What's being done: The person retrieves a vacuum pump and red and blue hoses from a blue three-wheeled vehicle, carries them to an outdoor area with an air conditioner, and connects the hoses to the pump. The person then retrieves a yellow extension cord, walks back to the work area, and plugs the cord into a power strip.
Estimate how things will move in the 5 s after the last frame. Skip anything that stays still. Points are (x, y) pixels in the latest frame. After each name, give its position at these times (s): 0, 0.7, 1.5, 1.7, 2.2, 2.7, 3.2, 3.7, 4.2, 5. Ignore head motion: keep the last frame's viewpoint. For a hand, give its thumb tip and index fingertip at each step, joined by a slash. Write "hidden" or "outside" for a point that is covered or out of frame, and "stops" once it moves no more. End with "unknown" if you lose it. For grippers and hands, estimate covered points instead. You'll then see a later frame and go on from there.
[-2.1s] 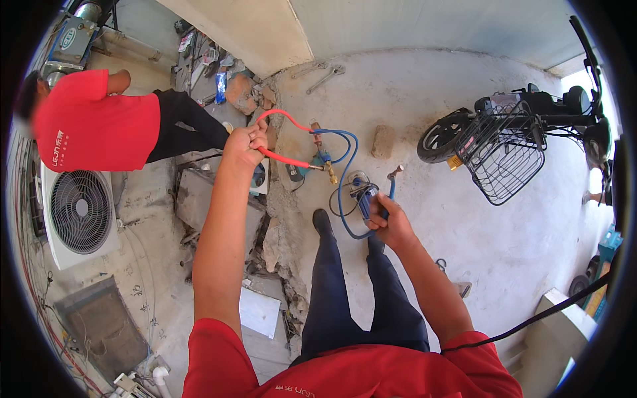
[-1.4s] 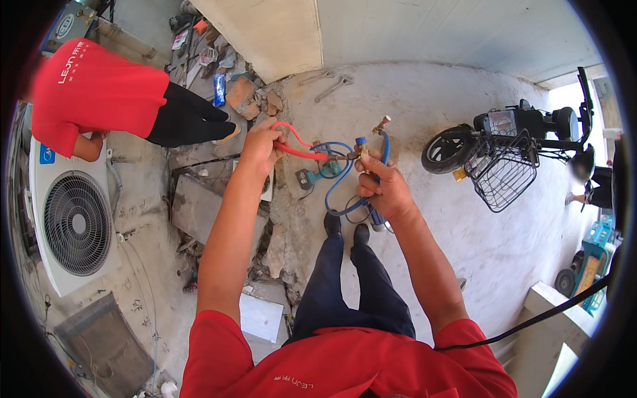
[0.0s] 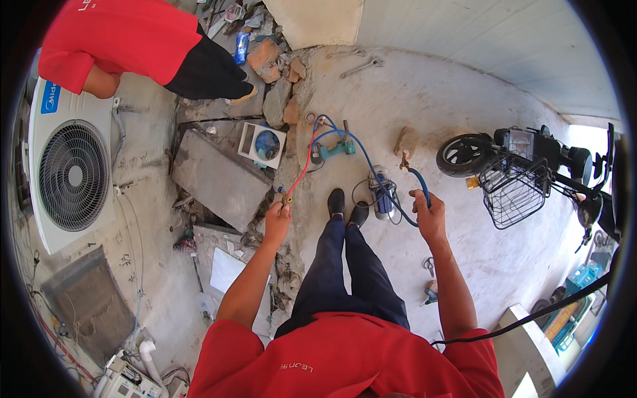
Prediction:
red hose: (308, 162) (287, 144) (310, 171) (304, 167) (363, 156) (317, 184) (299, 183) (294, 184) (283, 191) (264, 190)
blue hose: (378, 181) (397, 190) (361, 174) (359, 173) (293, 192) (273, 124) (327, 93) (326, 96) (324, 109) (324, 109)
brass valve with blue knob: (285, 198) (245, 134) (349, 215) (355, 208) (437, 186) (341, 230) (331, 225) (320, 232) (343, 219) (338, 225)
left hand: (287, 205)/(289, 209) (257, 144)/(257, 139) (342, 227)/(340, 216) (336, 232)/(340, 229) (216, 241)/(213, 243) (164, 123)/(164, 118) (343, 2)/(351, 12) (341, 34)/(340, 34) (345, 169)/(345, 170) (329, 230)/(326, 228)
right hand: (421, 193)/(412, 198) (410, 279)/(413, 268) (339, 212)/(334, 211) (347, 204)/(336, 207) (426, 181)/(416, 182) (336, 234)/(340, 231) (321, 229)/(327, 225) (315, 233)/(320, 228) (336, 218)/(335, 222) (343, 227)/(335, 228)

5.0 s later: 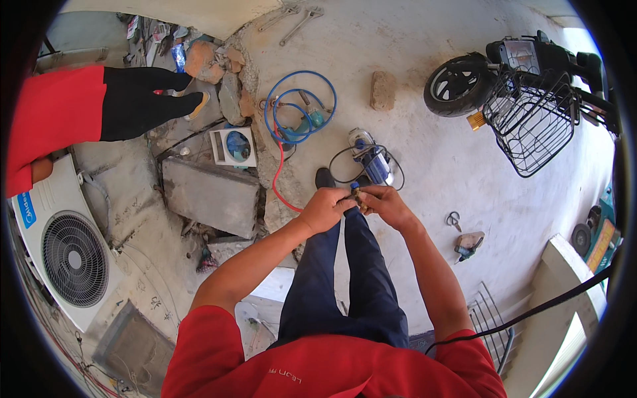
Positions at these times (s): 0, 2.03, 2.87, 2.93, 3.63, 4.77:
red hose: (275, 185) (269, 209) (273, 217) (274, 217) (282, 217) (269, 209)
brass valve with blue knob: (358, 195) (312, 150) (310, 146) (310, 146) (315, 146) (331, 97)
left hand: (351, 203)/(347, 201) (295, 171)/(293, 184) (296, 164)/(296, 174) (297, 166)/(296, 176) (297, 172)/(297, 182) (305, 172)/(313, 177)
right hand: (363, 196)/(356, 199) (304, 176)/(303, 163) (304, 171)/(304, 159) (305, 172)/(304, 160) (305, 174)/(306, 163) (344, 174)/(335, 181)

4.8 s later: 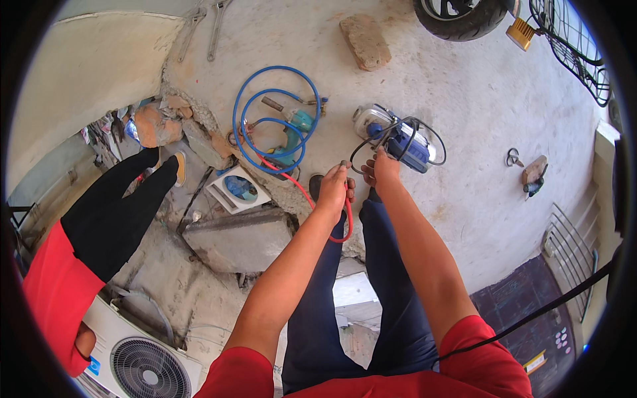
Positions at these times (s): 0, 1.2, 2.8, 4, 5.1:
red hose: (323, 219) (334, 211) (344, 137) (341, 128) (342, 122)
blue and silver vacuum pump: (396, 138) (396, 138) (388, 109) (378, 84) (377, 86)
left hand: (341, 168)/(350, 167) (375, 166)/(379, 162) (370, 64)/(365, 61) (365, 65)/(360, 61) (350, 62)/(346, 64)
right hand: (379, 148)/(373, 157) (399, 146)/(406, 132) (402, 69)/(401, 54) (385, 46)/(381, 36) (377, 42)/(374, 33)

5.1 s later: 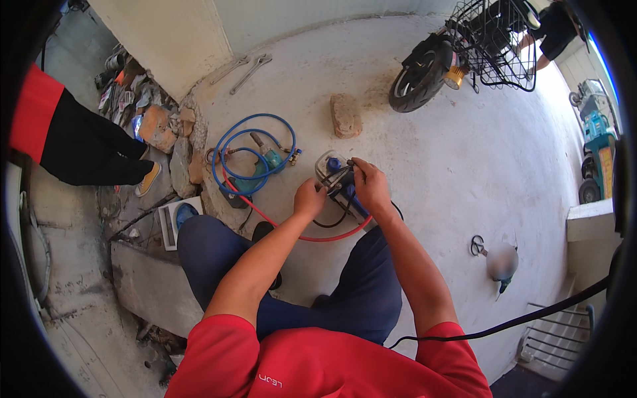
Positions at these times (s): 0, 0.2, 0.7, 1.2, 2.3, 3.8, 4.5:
red hose: (301, 238) (312, 218) (325, 227) (329, 254) (325, 252) (330, 244) (317, 243)
blue and silver vacuum pump: (345, 186) (358, 186) (368, 176) (368, 181) (368, 183) (370, 186) (360, 184)
left hand: (326, 185)/(321, 187) (341, 187)/(339, 188) (358, 187)/(354, 183) (365, 188)/(363, 184) (361, 190)/(357, 184) (362, 191)/(360, 186) (353, 191)/(353, 187)
right hand: (355, 165)/(354, 158) (361, 176)/(357, 174) (374, 182)/(374, 181) (365, 186)/(365, 184) (367, 195)/(371, 193) (370, 194)/(373, 192) (361, 195)/(364, 194)

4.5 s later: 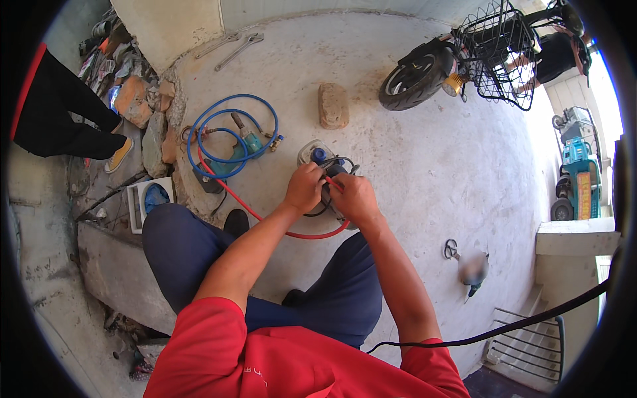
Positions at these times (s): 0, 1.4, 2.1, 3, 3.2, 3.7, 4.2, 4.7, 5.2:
red hose: (284, 233) (284, 232) (272, 232) (269, 225) (259, 232) (239, 213) (231, 205) stops
blue and silver vacuum pump: (330, 175) (332, 172) (324, 173) (321, 172) (322, 174) (299, 166) stops
left hand: (323, 182)/(323, 178) (319, 180)/(319, 176) (312, 179)/(312, 175) (309, 180)/(306, 177) (307, 180)/(301, 177) (284, 167)/(280, 164) (272, 157)/(268, 156) (273, 161)/(270, 159) (274, 163)/(270, 161)
right hand: (331, 187)/(335, 186) (331, 188)/(335, 188) (322, 189)/(327, 191) (316, 185)/(323, 187) (312, 188)/(315, 195) (279, 172)/(285, 184) (276, 166)/(280, 175) stops

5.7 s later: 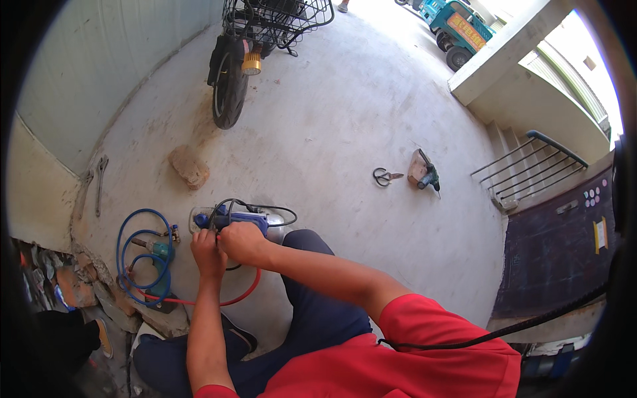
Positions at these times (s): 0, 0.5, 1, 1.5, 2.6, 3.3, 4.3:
red hose: (219, 304) (216, 308) (246, 309) (271, 301) (273, 329) (273, 341) (253, 348)
blue and silver vacuum pump: (237, 221) (233, 227) (253, 224) (268, 212) (271, 219) (274, 225) (264, 232)
left hand: (218, 240)/(216, 241) (214, 242)/(211, 245) (238, 242)/(233, 242) (268, 229)/(263, 231) (260, 230)/(255, 235) (265, 238)/(259, 244) (228, 254)/(217, 246)
right hand: (220, 244)/(231, 246) (220, 247)/(226, 248) (249, 244)/(260, 247) (270, 230)/(283, 229) (265, 240)/(279, 242) (256, 242)/(268, 254) (273, 211)/(273, 207)

